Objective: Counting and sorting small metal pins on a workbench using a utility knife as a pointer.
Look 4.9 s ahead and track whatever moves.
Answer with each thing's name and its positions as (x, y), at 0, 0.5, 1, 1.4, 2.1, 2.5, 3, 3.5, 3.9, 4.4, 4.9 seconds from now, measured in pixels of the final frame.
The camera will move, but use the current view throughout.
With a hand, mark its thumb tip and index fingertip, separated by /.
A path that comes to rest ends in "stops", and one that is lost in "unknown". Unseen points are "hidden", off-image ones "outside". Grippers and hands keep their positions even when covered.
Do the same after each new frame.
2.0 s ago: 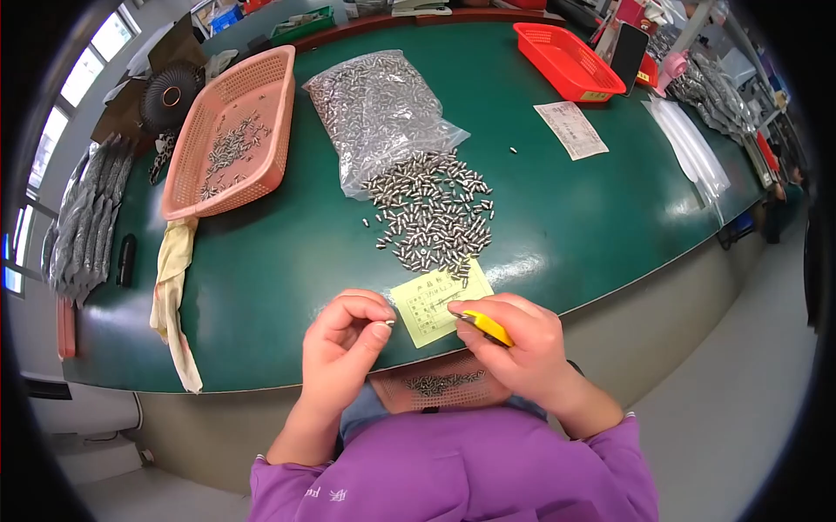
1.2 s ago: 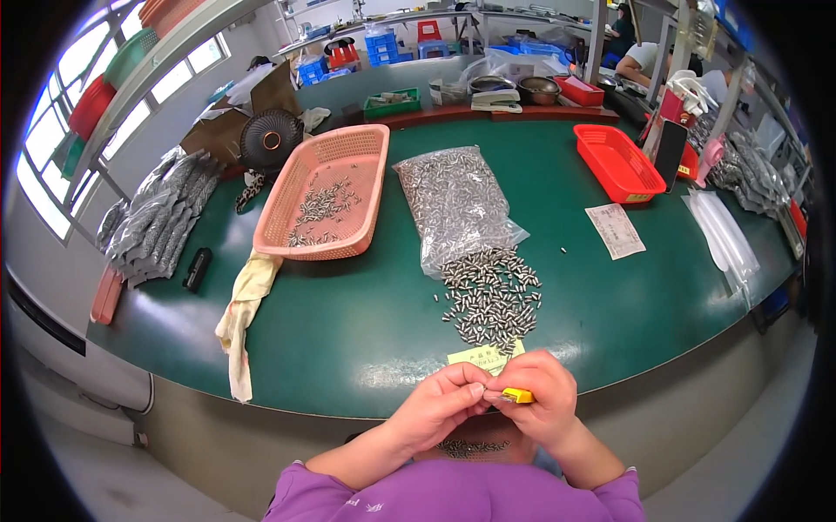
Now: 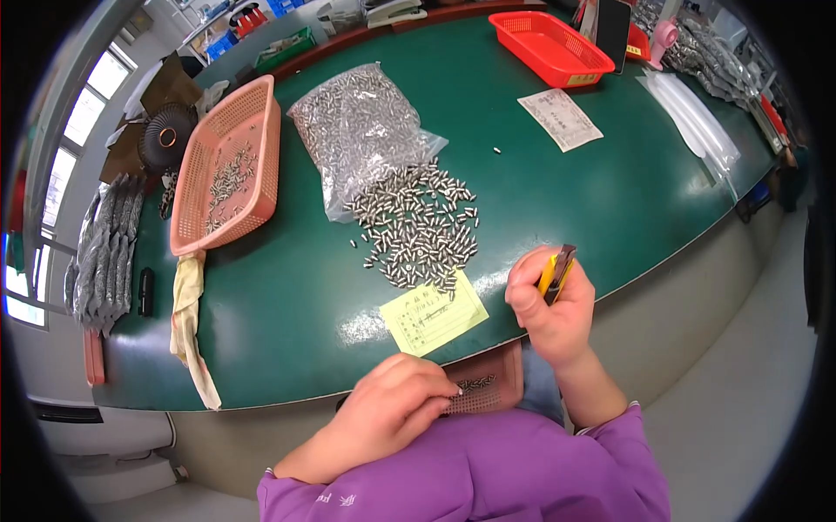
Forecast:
yellow utility knife: (555, 275) (543, 292) (564, 273) (482, 361) (457, 373) (453, 373) (454, 371) (506, 345) (496, 349) (481, 357) (477, 358)
small metal pin: hidden (394, 292) hidden hidden (414, 346) (412, 347) (410, 347) hidden hidden hidden hidden
small metal pin: hidden hidden hidden hidden hidden hidden hidden (446, 300) (440, 323) stops
left hand: (442, 404)/(451, 393) (387, 298)/(385, 289) (396, 328)/(388, 321) (407, 349)/(411, 342) (403, 351)/(401, 345) (403, 353)/(400, 347) (402, 356)/(399, 348) (440, 315)/(437, 302) (426, 331)/(430, 320) (426, 337)/(429, 325) (427, 338)/(427, 333)
right hand: (508, 294)/(516, 284) (489, 305)/(499, 289) (567, 284)/(522, 259) (482, 375)/(469, 329) (467, 388)/(438, 350) (464, 391)/(438, 353) (456, 387)/(438, 349) (507, 357)/(500, 314) (501, 364)/(490, 322) (486, 376)/(472, 332) (485, 380)/(469, 335)

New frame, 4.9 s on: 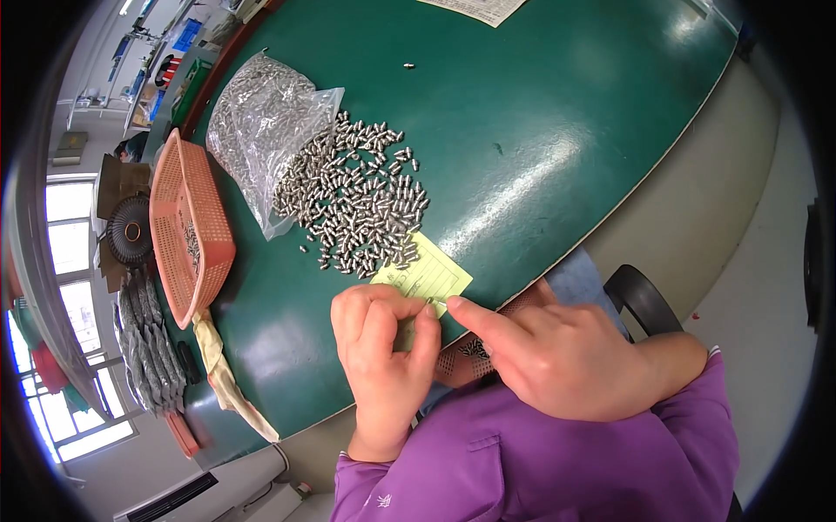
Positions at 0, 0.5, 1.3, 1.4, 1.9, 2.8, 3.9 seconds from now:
yellow utility knife: (482, 325) (479, 325) (485, 319) (493, 312) (484, 314) (478, 330) (493, 239)
small metal pin: (430, 301) (431, 301) (447, 323) (462, 342) hidden hidden hidden
left hand: (424, 313)/(415, 312) (424, 310)/(416, 311) (436, 329)/(429, 326) (429, 325)/(421, 318) (398, 282)/(394, 278) (421, 311)/(412, 315) (408, 295)/(391, 269)
right hand: (503, 345)/(460, 303) (476, 359)/(466, 300) (495, 339)/(466, 291) (507, 332)/(477, 282) (495, 331)/(464, 285) (496, 348)/(451, 309) (490, 256)/(451, 201)

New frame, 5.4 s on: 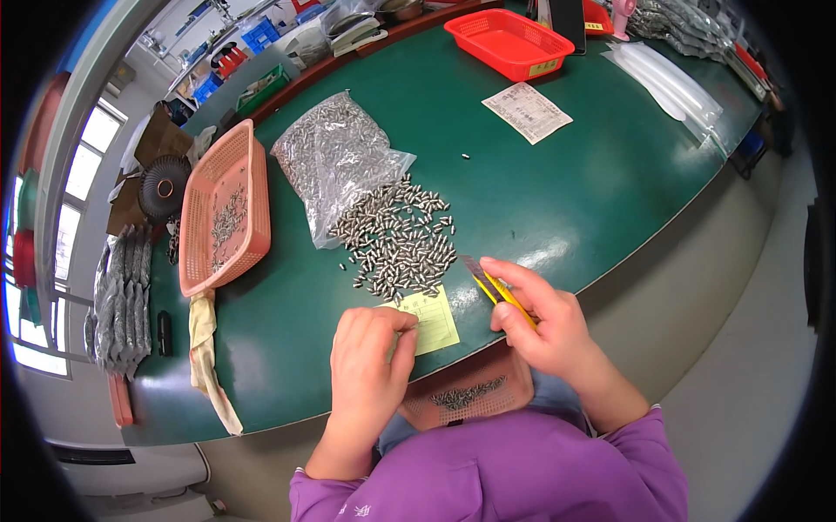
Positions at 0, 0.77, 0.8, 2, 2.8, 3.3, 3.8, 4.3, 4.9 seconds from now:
yellow utility knife: (504, 294) (464, 371) (463, 371) (459, 368) (471, 359) (483, 358) (475, 360) (469, 367) (462, 369)
small metal pin: hidden hidden hidden hidden (400, 314) (391, 337) (412, 340) stops
left hand: (407, 332)/(407, 324) (411, 349)/(404, 343) (411, 350)/(404, 344) (418, 362)/(414, 354) (393, 321)/(388, 317) (385, 341)/(379, 336) (404, 346)/(401, 337) unknown
right hand: (498, 315)/(484, 268) (475, 389)/(443, 349) (475, 389)/(443, 348) (476, 385)/(445, 340) (485, 378)/(455, 338) (498, 374)/(465, 333) (491, 377)/(459, 335) (479, 385)/(448, 343) (478, 388)/(440, 349)

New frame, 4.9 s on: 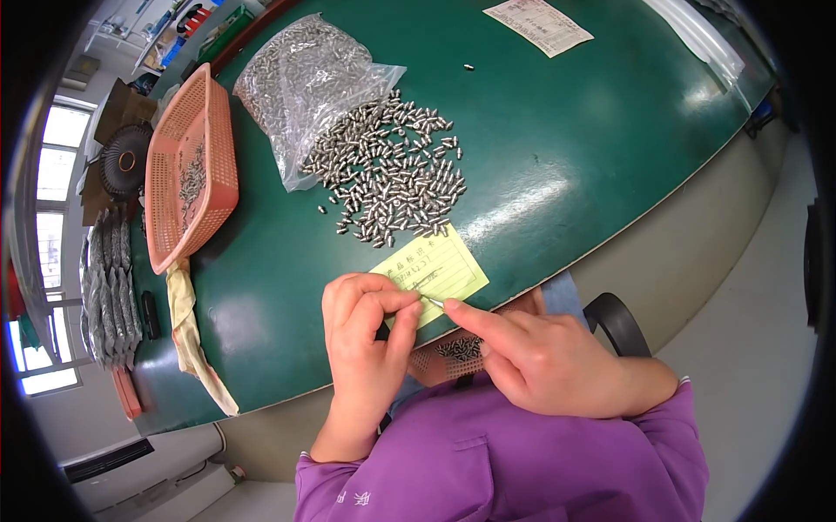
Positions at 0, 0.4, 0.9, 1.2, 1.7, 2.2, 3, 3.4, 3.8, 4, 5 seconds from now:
yellow utility knife: (477, 329) (475, 330) (497, 319) (497, 316) (492, 317) (484, 330) (481, 335) (477, 333) (507, 311) (494, 317) (478, 331)
small metal pin: hidden hidden hidden (398, 243) (422, 299) (425, 304) (426, 304) (426, 302) (463, 344) hidden hidden
small metal pin: hidden hidden hidden hidden hidden hidden hidden hidden hidden (378, 245) (421, 299)
left hand: (412, 308)/(407, 299) (412, 308)/(406, 299) (389, 253)/(380, 239) (386, 252)/(381, 243) (414, 305)/(405, 296) (419, 311)/(414, 299) (416, 312)/(410, 307) (414, 311)/(408, 303) (415, 319)/(409, 300) (370, 259)/(365, 248) (412, 306)/(404, 304)
right hand: (496, 349)/(450, 307) (490, 350)/(456, 304) (506, 335)/(475, 285) (512, 333)/(476, 289) (505, 334)/(471, 290) (495, 348)/(460, 299) (495, 358)/(458, 310) (498, 352)/(453, 310) (518, 327)/(484, 276) (507, 333)/(472, 286) (497, 349)/(451, 306)

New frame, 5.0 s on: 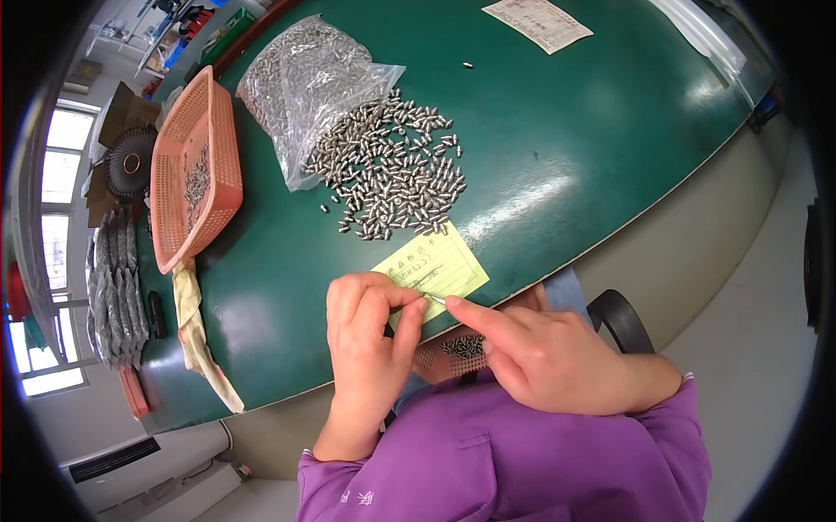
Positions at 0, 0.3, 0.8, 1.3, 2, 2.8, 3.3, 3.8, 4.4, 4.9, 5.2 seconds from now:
yellow utility knife: (479, 328) (478, 327) (497, 315) (495, 316) (486, 324) (478, 331) (477, 329) (502, 314) (507, 316) (495, 319) (485, 325)
small metal pin: hidden hidden hidden (387, 259) (429, 302) (424, 301) (424, 301) hidden hidden hidden hidden
small metal pin: hidden hidden hidden hidden hidden hidden hidden hidden (411, 231) (429, 297) (429, 296)
left hand: (415, 304)/(406, 301) (416, 304)/(410, 301) (396, 282)/(391, 264) (377, 264)/(374, 257) (422, 310)/(419, 299) (416, 309)/(410, 304) (418, 313)/(411, 307) (400, 241)/(396, 221) (401, 238)/(397, 231) (418, 303)/(416, 296) (418, 302)/(412, 298)
right hand: (499, 346)/(453, 303) (498, 346)/(450, 301) (510, 333)/(474, 285) (510, 332)/(472, 287) (503, 339)/(462, 299) (498, 350)/(455, 307) (498, 349)/(453, 307) (514, 330)/(483, 284) (515, 330)/(484, 288) (511, 335)/(473, 294) (504, 341)/(463, 299)

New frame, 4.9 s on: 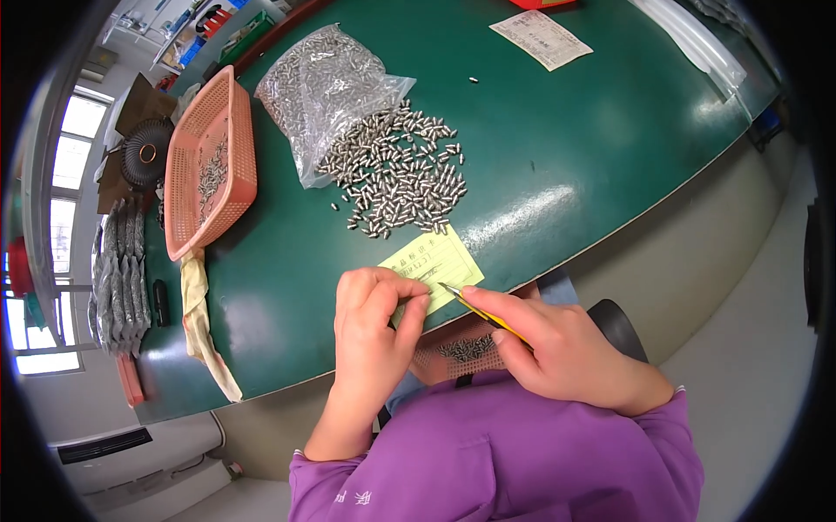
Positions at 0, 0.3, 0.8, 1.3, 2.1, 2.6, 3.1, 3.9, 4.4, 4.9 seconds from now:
yellow utility knife: (490, 317) (480, 322) (482, 325) (495, 312) (492, 316) (480, 328) (473, 331) (499, 318) (492, 319) (472, 326)
small metal pin: (428, 292) (429, 292) (432, 292) (469, 326) hidden hidden hidden hidden hidden hidden
small metal pin: hidden hidden hidden hidden hidden hidden hidden (313, 228) (324, 241) (409, 299)
left hand: (418, 300)/(416, 293) (419, 300)/(413, 295) (421, 301)/(418, 298) (404, 286)/(398, 279) (416, 296)/(413, 287) (415, 307)/(411, 297) (416, 308)/(410, 302) (310, 243)/(312, 227) (317, 249)/(311, 244) (402, 307)/(396, 304)
right hand: (505, 334)/(470, 291) (498, 339)/(461, 297) (499, 346)/(459, 301) (503, 335)/(474, 285) (504, 333)/(473, 287) (494, 346)/(457, 300) (487, 353)/(452, 304) (511, 335)/(481, 286) (504, 336)/(472, 290) (488, 344)/(448, 302)

